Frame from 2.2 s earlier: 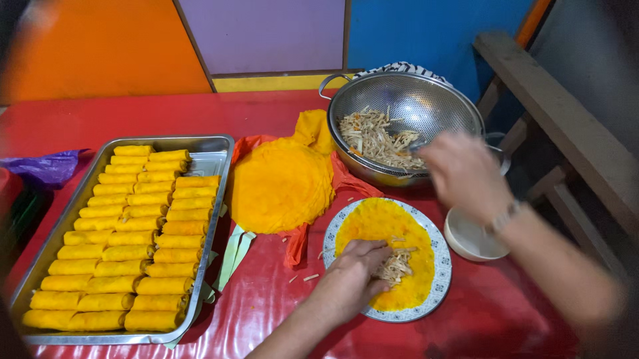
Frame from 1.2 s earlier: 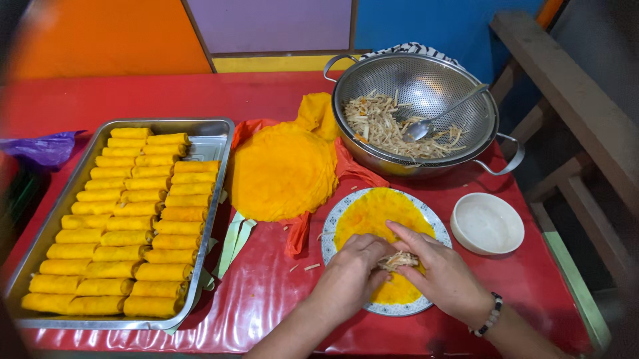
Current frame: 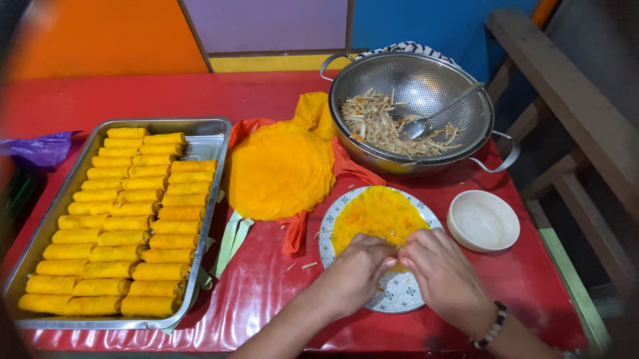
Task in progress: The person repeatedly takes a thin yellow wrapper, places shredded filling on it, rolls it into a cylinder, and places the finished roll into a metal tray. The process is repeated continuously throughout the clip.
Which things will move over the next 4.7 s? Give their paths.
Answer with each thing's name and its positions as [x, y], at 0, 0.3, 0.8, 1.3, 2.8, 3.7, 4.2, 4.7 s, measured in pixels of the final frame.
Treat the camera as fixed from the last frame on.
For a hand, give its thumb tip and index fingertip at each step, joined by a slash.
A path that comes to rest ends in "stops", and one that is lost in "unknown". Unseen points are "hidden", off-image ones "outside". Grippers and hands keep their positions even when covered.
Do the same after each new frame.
yellow spring roll wrapper: [380, 231] [380, 229] [386, 232] [383, 227] [394, 227] [389, 230] [389, 230] [388, 225]
left hand: [397, 265]/[401, 261] [388, 256]/[380, 255] [377, 239]/[376, 226] [379, 254]/[377, 244] [379, 264]/[392, 238] [387, 263]/[386, 255] [386, 261]/[389, 226] [388, 249]/[375, 198]
right hand: [405, 262]/[406, 258] [404, 252]/[402, 243] [391, 267]/[393, 220] [392, 256]/[390, 244] [425, 262]/[421, 252] [408, 254]/[404, 239] [397, 258]/[398, 233] [393, 257]/[393, 237]

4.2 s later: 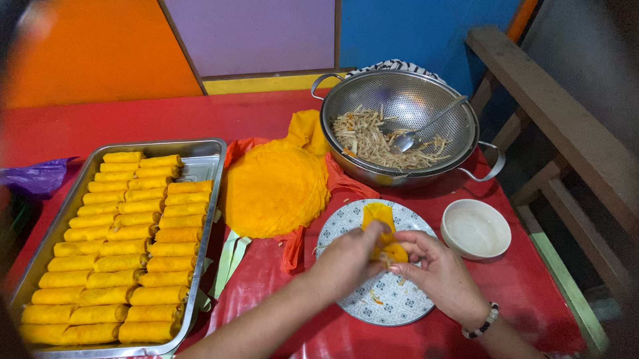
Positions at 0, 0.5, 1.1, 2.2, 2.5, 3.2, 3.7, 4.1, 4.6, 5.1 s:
yellow spring roll wrapper: [383, 239] [383, 234] [382, 232] [379, 225] [382, 227] [383, 225] [372, 261] [372, 258] [385, 243] [334, 245]
left hand: [382, 270]/[383, 235] [383, 258]/[368, 208] [375, 252]/[374, 237] [378, 248]/[383, 227] [374, 239]/[379, 233] [378, 235]/[384, 224] [358, 274]/[380, 254] [353, 283]/[371, 255] [364, 251]/[392, 223] [332, 260]/[333, 233]
right hand: [393, 267]/[392, 242] [389, 266]/[387, 246] [387, 254]/[389, 244] [390, 233]/[385, 227] [390, 247]/[393, 228] [407, 241]/[414, 210] [412, 279]/[403, 232] [377, 283]/[366, 234] [388, 250]/[394, 209] [351, 255]/[341, 238]

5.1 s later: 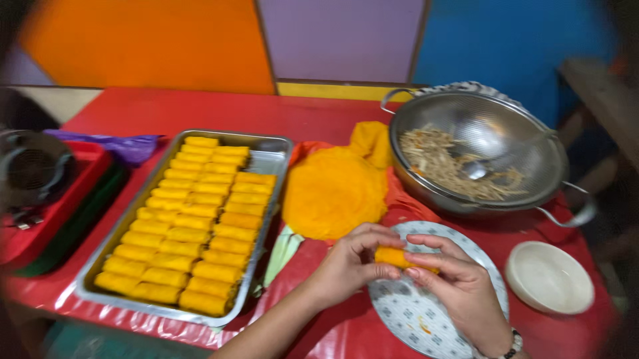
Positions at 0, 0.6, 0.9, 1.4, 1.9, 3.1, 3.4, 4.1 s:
yellow spring roll wrapper: [404, 260] [256, 166] [264, 173] stops
yellow spring roll wrapper: [334, 192] [334, 192] [334, 192] [334, 192] [339, 198] [457, 240] [472, 305] [446, 281]
left hand: [395, 276]/[398, 249] [249, 157]/[249, 161] [260, 166]/[259, 162] [265, 175]/[277, 171] [321, 165]/[327, 162] [432, 227]/[461, 201] [433, 255]/[460, 232] [425, 232]/[448, 218]
right hand: [414, 275]/[405, 255] [447, 259]/[450, 227] [444, 262]/[446, 234] [440, 260]/[437, 233] [443, 261]/[437, 234] [490, 234]/[482, 217] [516, 286]/[503, 258] [530, 187]/[513, 166]

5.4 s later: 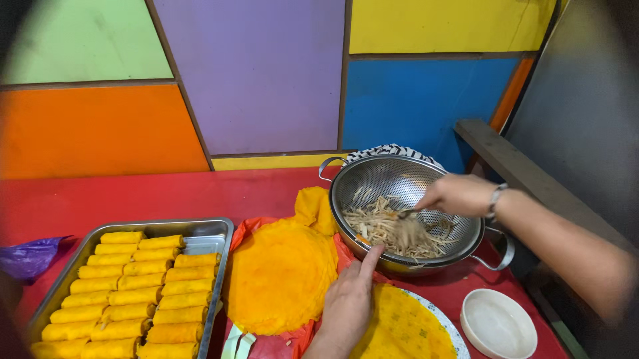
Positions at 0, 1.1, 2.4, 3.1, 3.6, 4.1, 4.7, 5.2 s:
metal spoon: [424, 209] [405, 214] [461, 226] [465, 309] [454, 341] [482, 224] [462, 240] [462, 240]
portion of shredded filling: hidden hidden [414, 234] [417, 308] outside outside outside outside
left hand: [363, 287]/[377, 246] [365, 288]/[379, 247] [372, 297]/[374, 245] [388, 322]/[399, 299] outside/[413, 354] outside outside/[404, 354] outside/[397, 355]
right hand: [429, 208]/[414, 211] [390, 221]/[378, 220] [418, 236]/[451, 239] [420, 327]/[447, 316] outside/[428, 345] [472, 224]/[463, 224] outside/[416, 353] outside

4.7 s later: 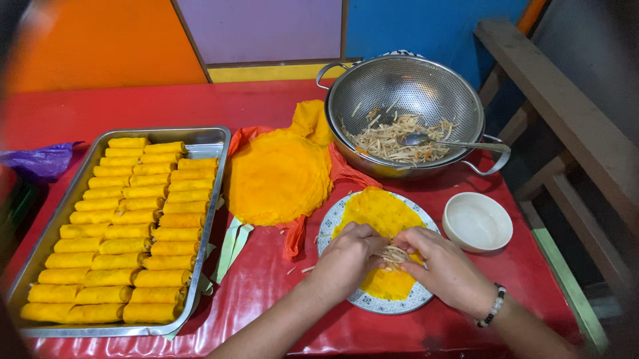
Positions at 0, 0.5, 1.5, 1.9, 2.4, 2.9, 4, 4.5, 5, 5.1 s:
yellow spring roll wrapper: [382, 242] [382, 242] [382, 242] [382, 242] [382, 239] [379, 230] [378, 223] [384, 224] stops
left hand: [378, 266]/[387, 244] [376, 260]/[381, 245] [374, 270]/[381, 252] [376, 267]/[380, 249] [382, 256]/[387, 249] [391, 264]/[389, 251] [374, 247]/[373, 239] [345, 251]/[341, 242] [378, 258]/[385, 241] [378, 262]/[386, 236]
right hand: [403, 267]/[398, 244] [394, 260]/[391, 249] [388, 271]/[379, 232] [388, 269]/[380, 226] [400, 296]/[394, 285] [401, 252]/[400, 244] [389, 249]/[386, 239] [387, 255]/[368, 237] [393, 253]/[388, 224] [394, 256]/[391, 226]

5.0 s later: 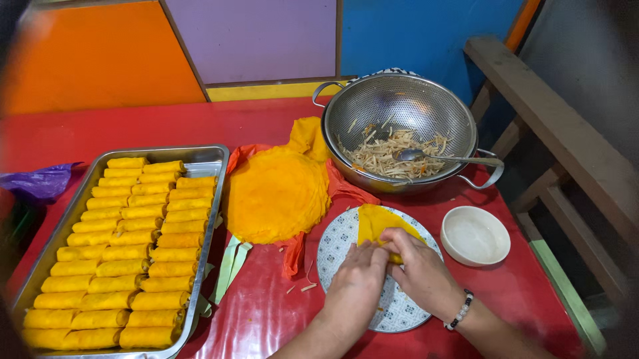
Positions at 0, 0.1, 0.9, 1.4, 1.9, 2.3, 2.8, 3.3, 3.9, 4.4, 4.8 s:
yellow spring roll wrapper: [384, 237] [383, 237] [382, 235] [379, 238] [384, 234] [382, 234] [380, 231] stops
left hand: [376, 270]/[382, 253] [376, 275]/[383, 249] [378, 269]/[381, 260] [381, 267]/[380, 256] [382, 258]/[375, 215] [382, 258]/[372, 211] [376, 251]/[375, 243] [376, 252]/[375, 244] [377, 245]/[385, 231] [378, 234]/[379, 227] [374, 238]/[381, 231]
right hand: [391, 265]/[385, 236] [391, 269]/[388, 238] [397, 256]/[400, 244] [399, 260]/[400, 249] [394, 263]/[395, 228] [385, 265]/[385, 251] [386, 255]/[385, 235] [389, 254]/[389, 225] [391, 243]/[391, 220] [390, 238]/[386, 226] [409, 242]/[419, 211]

